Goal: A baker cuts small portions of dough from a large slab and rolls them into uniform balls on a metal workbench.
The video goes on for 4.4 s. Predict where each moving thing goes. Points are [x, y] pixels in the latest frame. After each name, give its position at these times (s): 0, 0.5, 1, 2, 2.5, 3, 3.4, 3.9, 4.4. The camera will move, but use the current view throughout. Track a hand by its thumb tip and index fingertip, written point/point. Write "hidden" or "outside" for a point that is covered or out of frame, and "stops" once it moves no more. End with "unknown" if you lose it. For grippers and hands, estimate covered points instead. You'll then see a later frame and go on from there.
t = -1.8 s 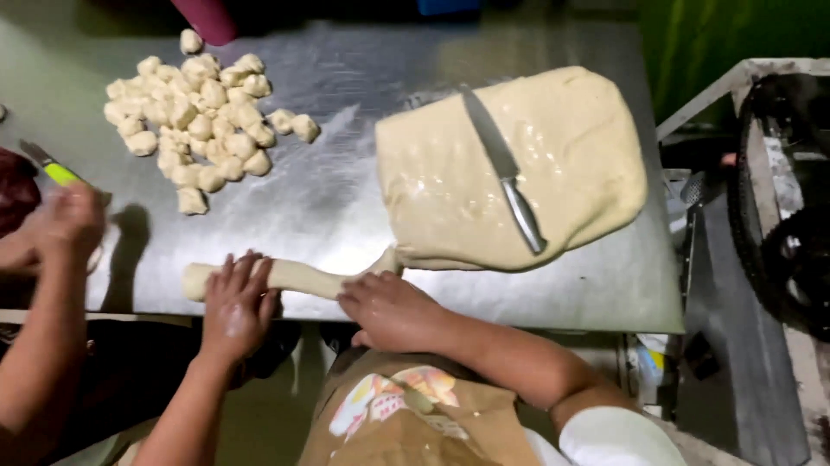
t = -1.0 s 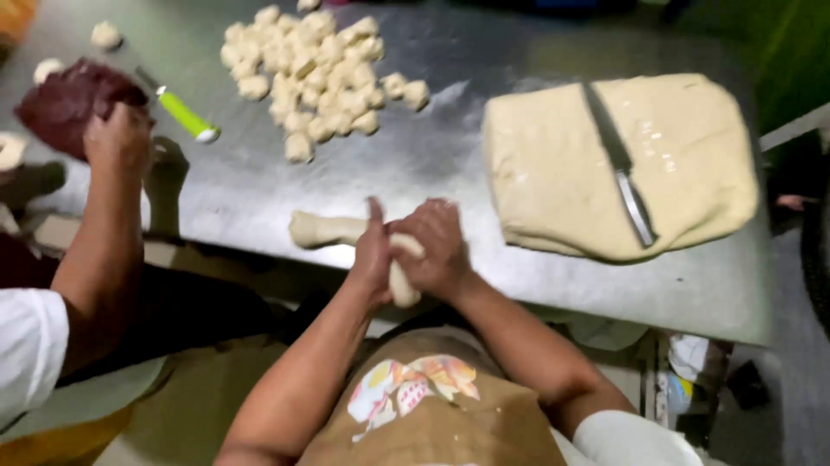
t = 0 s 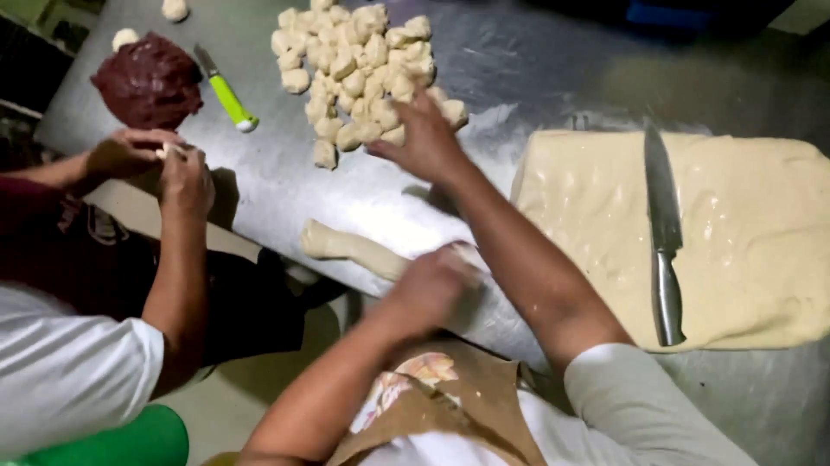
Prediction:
rope of dough: [383, 259] [343, 281] [328, 273] [343, 253] [312, 270] [338, 231] [332, 221] [345, 266] [323, 248]
left hand: [453, 264]/[448, 262] [396, 292]/[393, 299] [309, 204]/[335, 219] [291, 188]/[331, 163] [323, 234]/[347, 228] [335, 202]/[363, 211] [242, 168]/[266, 141] [338, 207]/[355, 209] [316, 187]/[341, 192]
right hand: [371, 137]/[385, 97] [360, 137]/[390, 109] [298, 192]/[329, 195] [324, 236]/[341, 194] [319, 191]/[345, 166] [323, 170]/[339, 169] [286, 198]/[281, 137] [319, 136]/[337, 70] [306, 199]/[308, 179]

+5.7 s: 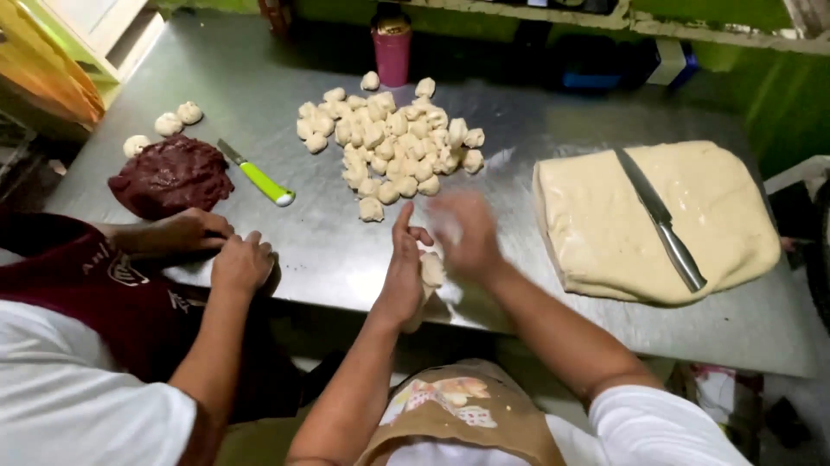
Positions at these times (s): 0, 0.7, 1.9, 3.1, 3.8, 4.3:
rope of dough: [428, 272] [464, 257] [416, 343] [465, 297] [416, 340] [558, 367]
left hand: [408, 241]/[419, 219] [443, 235]/[452, 231] [397, 292]/[416, 283] [438, 250]/[452, 252] [404, 306]/[414, 285] [567, 357]/[562, 359]
right hand: [427, 223]/[436, 212] [431, 209]/[444, 208] [418, 291]/[424, 280] [482, 303]/[457, 271] [390, 303]/[416, 305] [427, 221]/[446, 198]

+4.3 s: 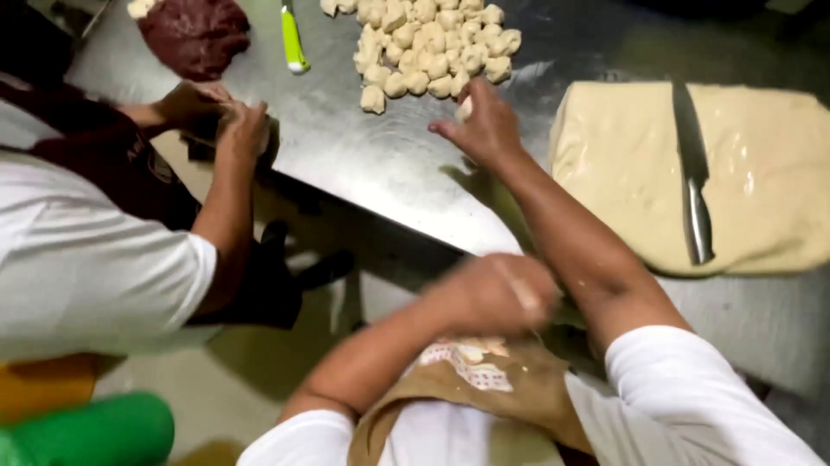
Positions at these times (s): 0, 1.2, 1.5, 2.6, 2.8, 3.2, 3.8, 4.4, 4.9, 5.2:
large steel knife: [694, 175] [694, 175] [694, 175] [713, 172] [679, 165] [577, 71] [586, 210] [716, 177] [676, 150] [676, 150]
rope of dough: [521, 293] [380, 192] [411, 242] hidden hidden hidden hidden hidden hidden hidden
thick strip of dough: hidden hidden hidden hidden hidden [566, 175] [554, 178] [473, 215] [471, 199] [489, 185]
left hand: [533, 285]/[529, 287] [377, 177]/[393, 200] [430, 262]/[421, 252] [590, 121]/[586, 82] [589, 133]/[595, 85] [585, 100]/[585, 98] [532, 136]/[538, 116] [486, 219]/[469, 187] [477, 233]/[486, 179] [486, 201]/[489, 167]
right hand: [436, 116]/[463, 94] [368, 161]/[385, 158] [385, 178]/[415, 121] [703, 194]/[711, 188] [669, 183]/[688, 170] [575, 119]/[598, 76] [595, 241]/[599, 203] [703, 209]/[724, 168] [484, 227]/[507, 175] [499, 221]/[531, 159]

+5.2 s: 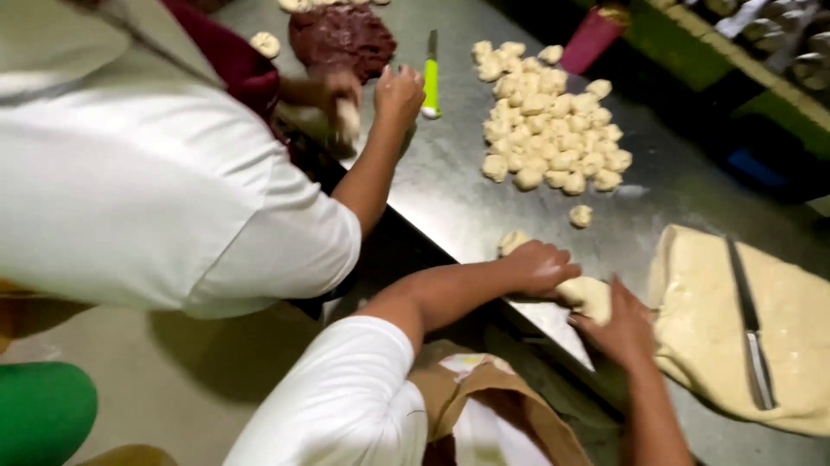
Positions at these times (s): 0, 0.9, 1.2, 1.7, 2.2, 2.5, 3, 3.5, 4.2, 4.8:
thick strip of dough: [571, 285] [530, 233] [532, 246] [528, 263] [526, 282] [531, 259] [525, 218] [531, 262] [519, 241] [502, 235]
left hand: [568, 299]/[578, 270] [577, 228]/[577, 188] [547, 252]/[551, 228] [588, 292]/[579, 283] [532, 334]/[552, 309] [551, 276]/[539, 254] [547, 219]/[536, 209] [515, 336]/[521, 287] [535, 222]/[524, 231] [541, 216]/[547, 229]
right hand: [572, 321]/[614, 274] [603, 224]/[643, 204] [569, 288]/[587, 258] [573, 299]/[585, 278] [561, 337]/[580, 322] [566, 284]/[592, 262] [607, 211]/[646, 196] [584, 337]/[613, 303] [582, 225]/[562, 217] [563, 197]/[570, 206]

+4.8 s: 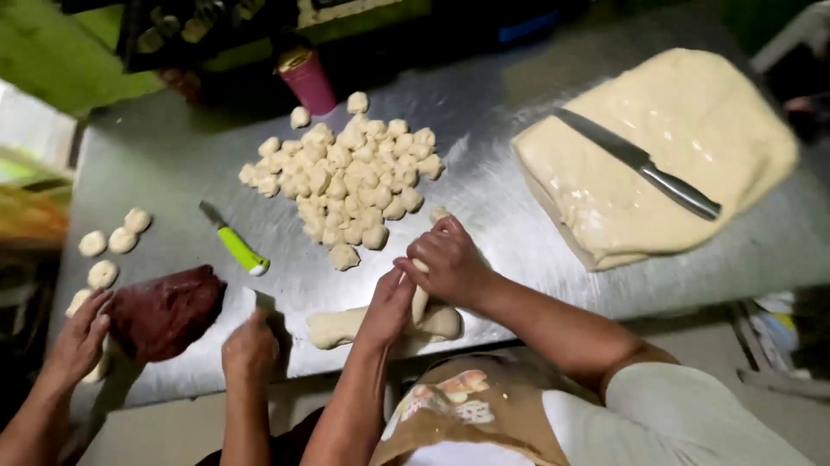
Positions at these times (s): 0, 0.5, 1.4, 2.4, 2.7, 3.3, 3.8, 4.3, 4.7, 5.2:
thick strip of dough: [396, 321] [377, 334] [405, 310] [428, 327] [411, 324] [419, 321] [370, 321] [418, 307] [406, 311] [372, 307]
left hand: [411, 266]/[429, 264] [366, 251]/[394, 226] [431, 265]/[439, 255] [536, 316]/[539, 293] [397, 249]/[399, 231] [508, 280]/[506, 266] [388, 272]/[406, 270] [442, 226]/[424, 218] [413, 229]/[428, 227] [376, 278]/[397, 261]
right hand: [401, 254]/[414, 251] [371, 304]/[382, 277] [403, 240]/[415, 234] [403, 192]/[421, 172] [434, 256]/[442, 259] [390, 174]/[405, 152] [383, 280]/[383, 258] [440, 205]/[433, 194] [421, 245]/[409, 229] [385, 272]/[392, 252]

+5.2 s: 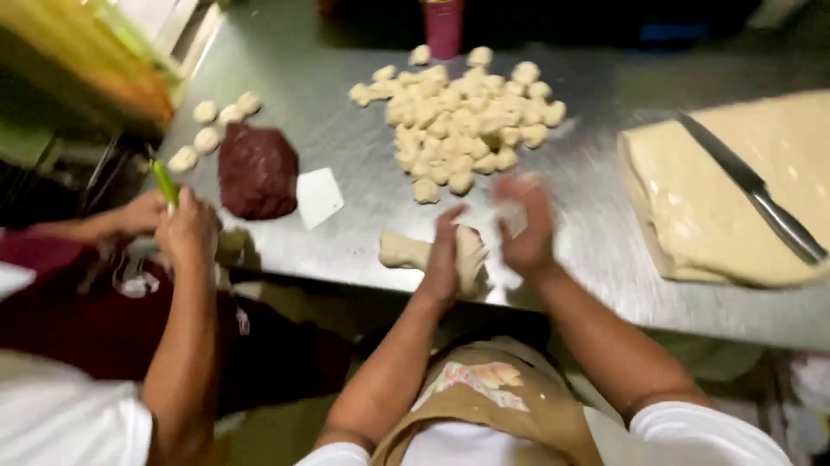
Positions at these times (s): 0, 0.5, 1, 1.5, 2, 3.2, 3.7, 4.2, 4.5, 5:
thick strip of dough: [441, 256] [459, 265] [459, 245] [448, 243] [422, 267] [497, 241] [465, 265] [487, 239] [515, 248] [470, 249]
left hand: [456, 229]/[477, 222] [489, 212]/[496, 233] [449, 212]/[456, 205] [491, 198]/[500, 209] [449, 209]/[475, 205] [474, 210]/[487, 214] [452, 214]/[466, 193] [490, 203]/[506, 208] [500, 178]/[498, 172] [488, 228]/[484, 225]
right hand: [486, 216]/[495, 202] [496, 204]/[505, 196] [499, 206]/[512, 213] [495, 176]/[506, 178] [448, 232]/[463, 232] [492, 221]/[489, 196] [473, 213]/[480, 216] [476, 169]/[487, 164] [487, 134]/[495, 108] [444, 219]/[442, 201]

